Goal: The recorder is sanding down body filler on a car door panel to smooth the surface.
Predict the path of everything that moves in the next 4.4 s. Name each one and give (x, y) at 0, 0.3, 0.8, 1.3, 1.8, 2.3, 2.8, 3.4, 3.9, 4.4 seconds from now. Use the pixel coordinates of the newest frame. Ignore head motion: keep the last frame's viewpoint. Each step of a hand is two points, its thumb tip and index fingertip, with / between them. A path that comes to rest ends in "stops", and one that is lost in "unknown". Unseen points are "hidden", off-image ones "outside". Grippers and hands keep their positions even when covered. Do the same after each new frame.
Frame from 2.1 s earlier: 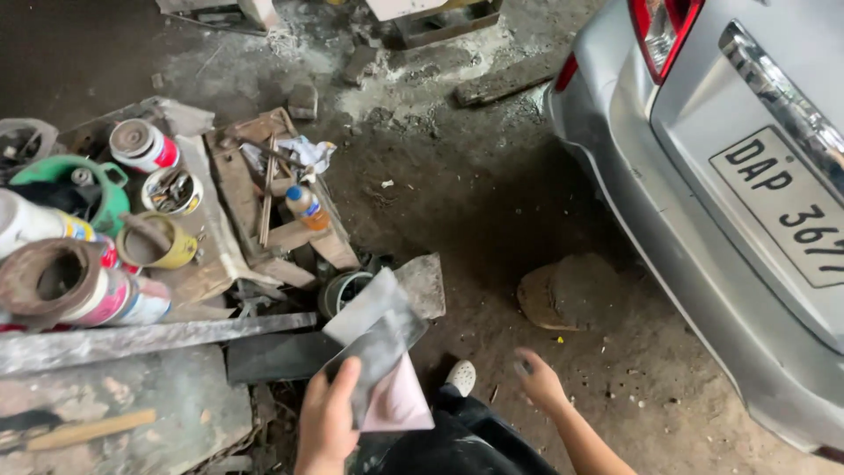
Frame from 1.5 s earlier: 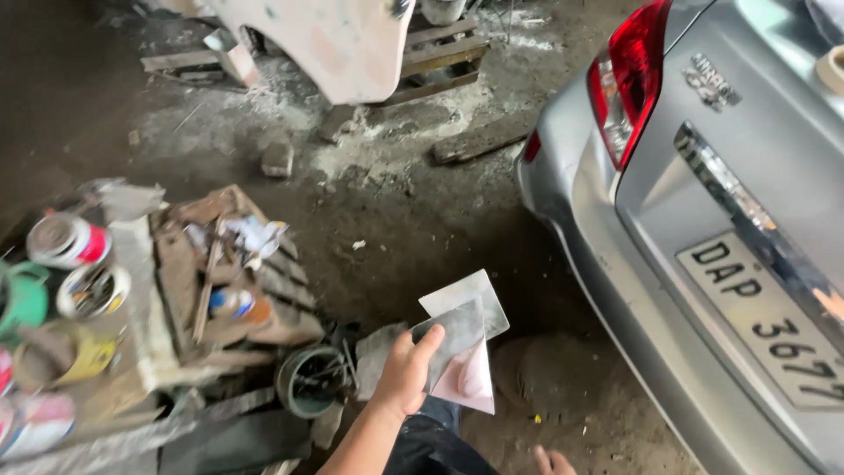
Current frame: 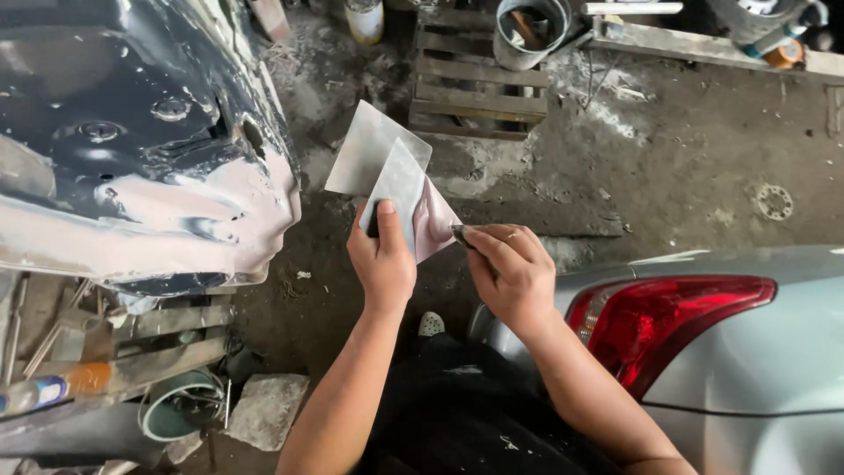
bunch of metal putty blades with pink filler: (398, 189) (389, 172) (296, 346) (219, 403) (176, 360) (161, 321) (230, 345) (291, 350) (299, 353) (275, 361)
small filler spreader: (460, 234) (434, 255) (387, 236) (299, 219) (298, 213) (290, 217) (304, 201) (290, 224) (268, 233) (309, 231)
left hand: (386, 203)/(392, 191) (385, 194)/(380, 178) (267, 373)/(264, 341) (194, 428)/(202, 400) (146, 369)/(162, 334) (131, 328)/(149, 296) (208, 357)/(225, 338) (268, 358)/(272, 345) (273, 361)/(282, 350) (252, 372)/(256, 353)
right hand: (472, 246)/(469, 230) (450, 256)/(436, 243) (392, 235)/(386, 230) (302, 221)/(299, 215) (294, 210)/(290, 204) (296, 215)/(290, 209) (304, 205)/(298, 201) (295, 220)/(289, 219) (276, 222)/(273, 223) (316, 229)/(312, 223)

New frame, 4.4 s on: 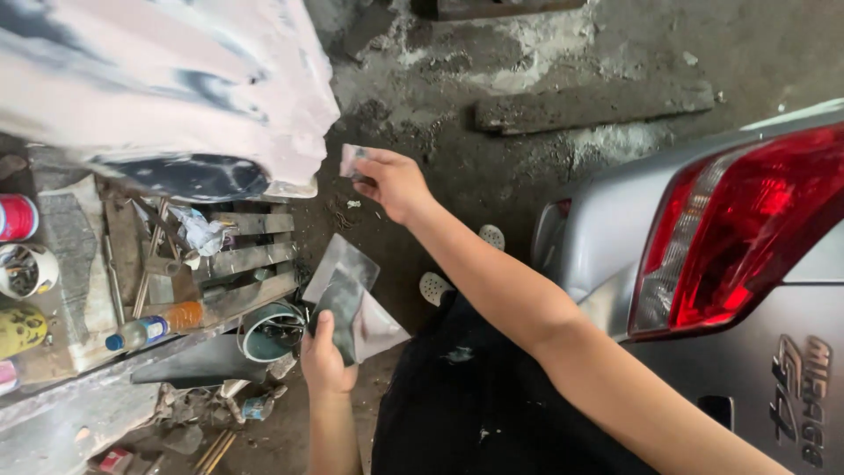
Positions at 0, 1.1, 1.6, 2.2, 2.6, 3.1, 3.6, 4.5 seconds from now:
bunch of metal putty blades with pink filler: (346, 301) (350, 299) (358, 295) (359, 250) (338, 255) (291, 278) (300, 278) (307, 288)
small filler spreader: (353, 162) (322, 136) (348, 111) (410, 234) (426, 275) (357, 101) (361, 107) (353, 121)
left hand: (326, 313)/(326, 295) (332, 305)/(333, 289) (342, 297)/(341, 282) (337, 255)/(338, 241) (314, 263)/(318, 252) (277, 288)/(283, 275) (283, 282)/(290, 272) (290, 294)/(296, 281)
right hand: (361, 158)/(354, 153) (322, 139)/(313, 139) (353, 119)/(346, 106) (436, 237)/(413, 226) (449, 274)/(424, 266) (362, 107)/(352, 99) (361, 111)/(353, 96) (352, 127)/(342, 119)

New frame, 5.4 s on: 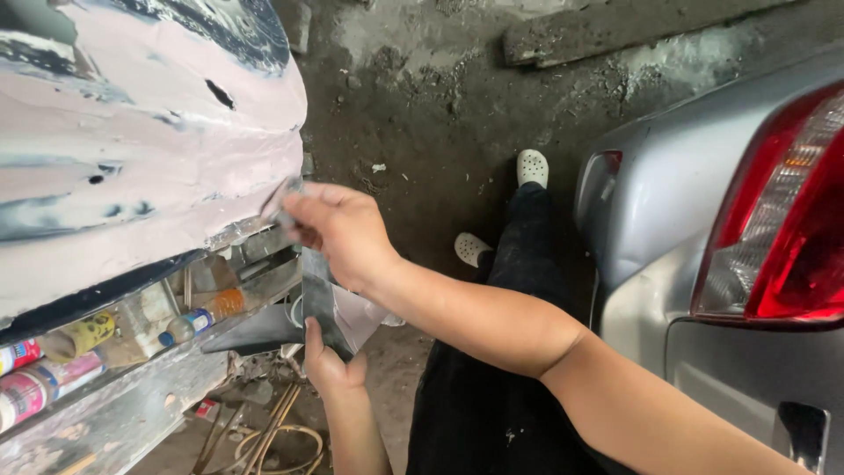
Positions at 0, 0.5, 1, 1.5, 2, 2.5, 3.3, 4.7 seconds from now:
bunch of metal putty blades with pink filler: (332, 303) (331, 309) (336, 313) (335, 310) (340, 316) (348, 312) (348, 320) (342, 336)
small filler spreader: (282, 201) (345, 155) (329, 123) (305, 191) (305, 150) (307, 187) (245, 264) (224, 291)
left hand: (309, 317)/(321, 298) (309, 324)/(317, 306) (315, 328)/(324, 307) (315, 324)/(321, 306) (320, 328)/(328, 307) (328, 328)/(336, 309) (326, 333)/(338, 311) (322, 349)/(331, 328)
right hand: (293, 204)/(283, 201) (356, 153)/(340, 143) (325, 140)/(322, 121) (325, 195)/(321, 170) (302, 154)/(301, 156) (306, 191)/(297, 185) (239, 254)/(240, 259) (227, 294)/(214, 279)

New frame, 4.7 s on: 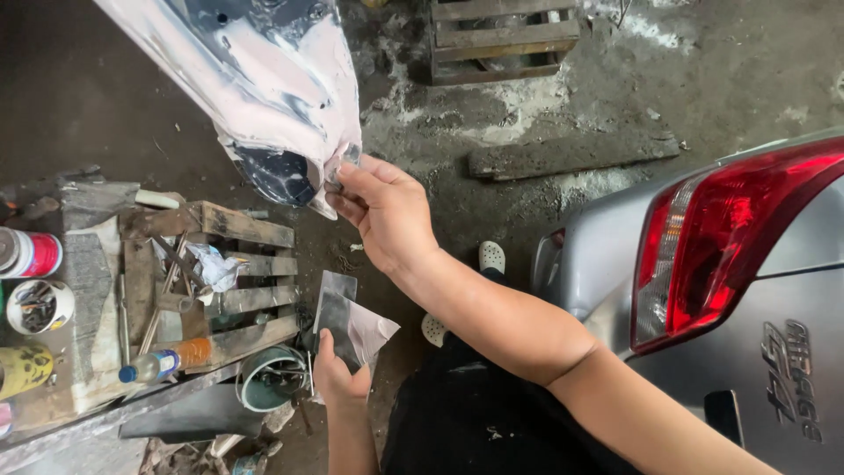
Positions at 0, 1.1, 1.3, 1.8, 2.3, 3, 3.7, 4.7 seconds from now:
bunch of metal putty blades with pink filler: (344, 321) (266, 319) (258, 318) (289, 307) (296, 307) (301, 310) (301, 319) (309, 319)
small filler spreader: (342, 169) (387, 335) (407, 197) (369, 142) (392, 145) (370, 128) (398, 146) (356, 124)
left hand: (324, 329)/(334, 314) (257, 345)/(259, 327) (239, 344)/(235, 323) (268, 323)/(259, 305) (272, 322)/(267, 303) (283, 322)/(282, 308) (281, 330)/(281, 316) (285, 328)/(286, 314)
right hand: (347, 168)/(336, 161) (421, 329)/(387, 324) (415, 206)/(404, 194) (368, 147)/(368, 142) (393, 148)/(392, 142) (378, 129)/(371, 126) (404, 151)/(400, 141) (377, 128)/(368, 120)

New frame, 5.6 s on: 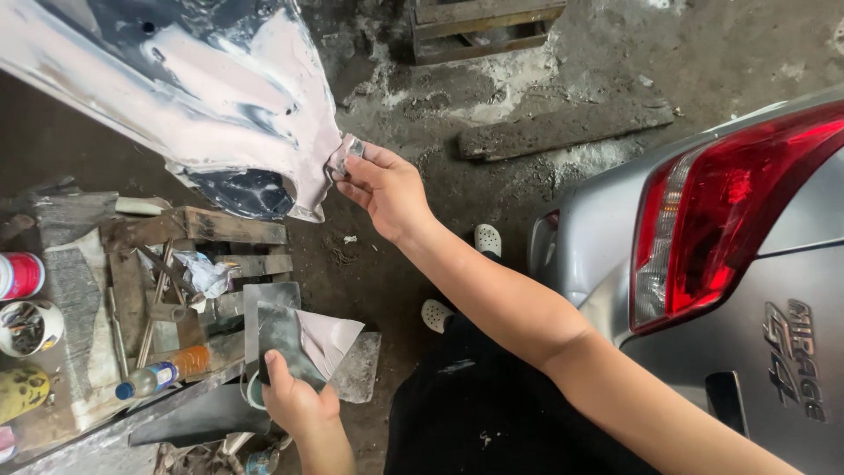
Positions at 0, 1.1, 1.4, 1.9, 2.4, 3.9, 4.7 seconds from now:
bunch of metal putty blades with pink filler: (291, 338) (325, 329) (326, 331) (334, 332) (334, 342) (362, 359) (365, 344)
small filler spreader: (344, 157) (319, 95) (329, 122) (321, 114) (353, 204) (365, 147) (330, 148)
left hand: (268, 351)/(267, 333) (300, 346)/(306, 327) (301, 346)/(305, 330) (311, 346)/(318, 334) (311, 358)/(318, 342) (347, 378)/(339, 359) (348, 364)/(344, 346)
right hand: (352, 158)/(344, 148) (350, 116)/(307, 84) (368, 148)/(307, 120) (359, 127)/(300, 106) (394, 203)/(353, 194) (373, 154)/(363, 141) (332, 148)/(331, 146)

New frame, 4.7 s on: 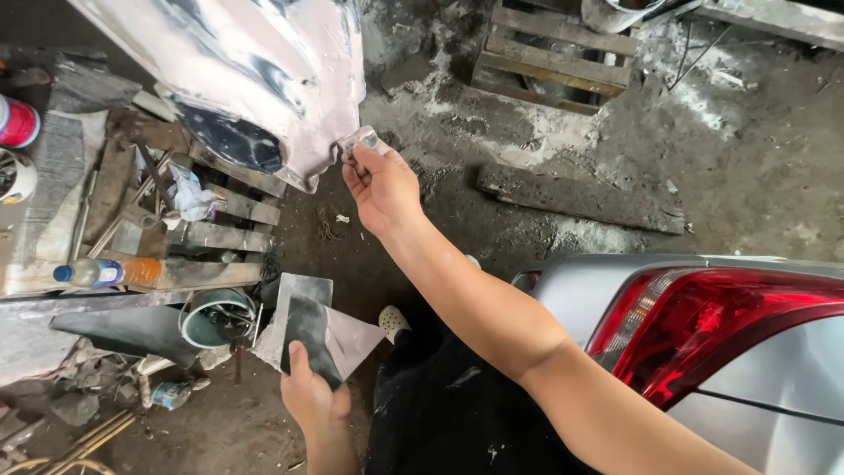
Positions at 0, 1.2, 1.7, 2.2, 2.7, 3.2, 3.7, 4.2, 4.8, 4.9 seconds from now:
bunch of metal putty blades with pink filler: (316, 331) (335, 315) (349, 307) (350, 312) (352, 316) (288, 310) (257, 319) (290, 353) (311, 346) (324, 332)
small filler spreader: (359, 144) (384, 146) (394, 139) (373, 144) (368, 141) (370, 314) (400, 321) (407, 195) (367, 121) (367, 120)
left hand: (293, 343)/(297, 325) (311, 322)/(310, 304) (326, 318)/(326, 302) (328, 322)/(329, 306) (325, 332)/(322, 317) (284, 343)/(309, 339) (260, 358)/(257, 330) (273, 385)/(268, 367) (290, 365)/(300, 354) (327, 351)/(314, 346)
right hand: (360, 145)/(361, 143) (384, 149)/(376, 137) (399, 150)/(390, 135) (374, 147)/(361, 133) (381, 157)/(362, 131) (410, 307)/(370, 309) (420, 306)/(395, 308) (415, 196)/(401, 187) (367, 126)/(361, 113) (366, 127)/(359, 113)

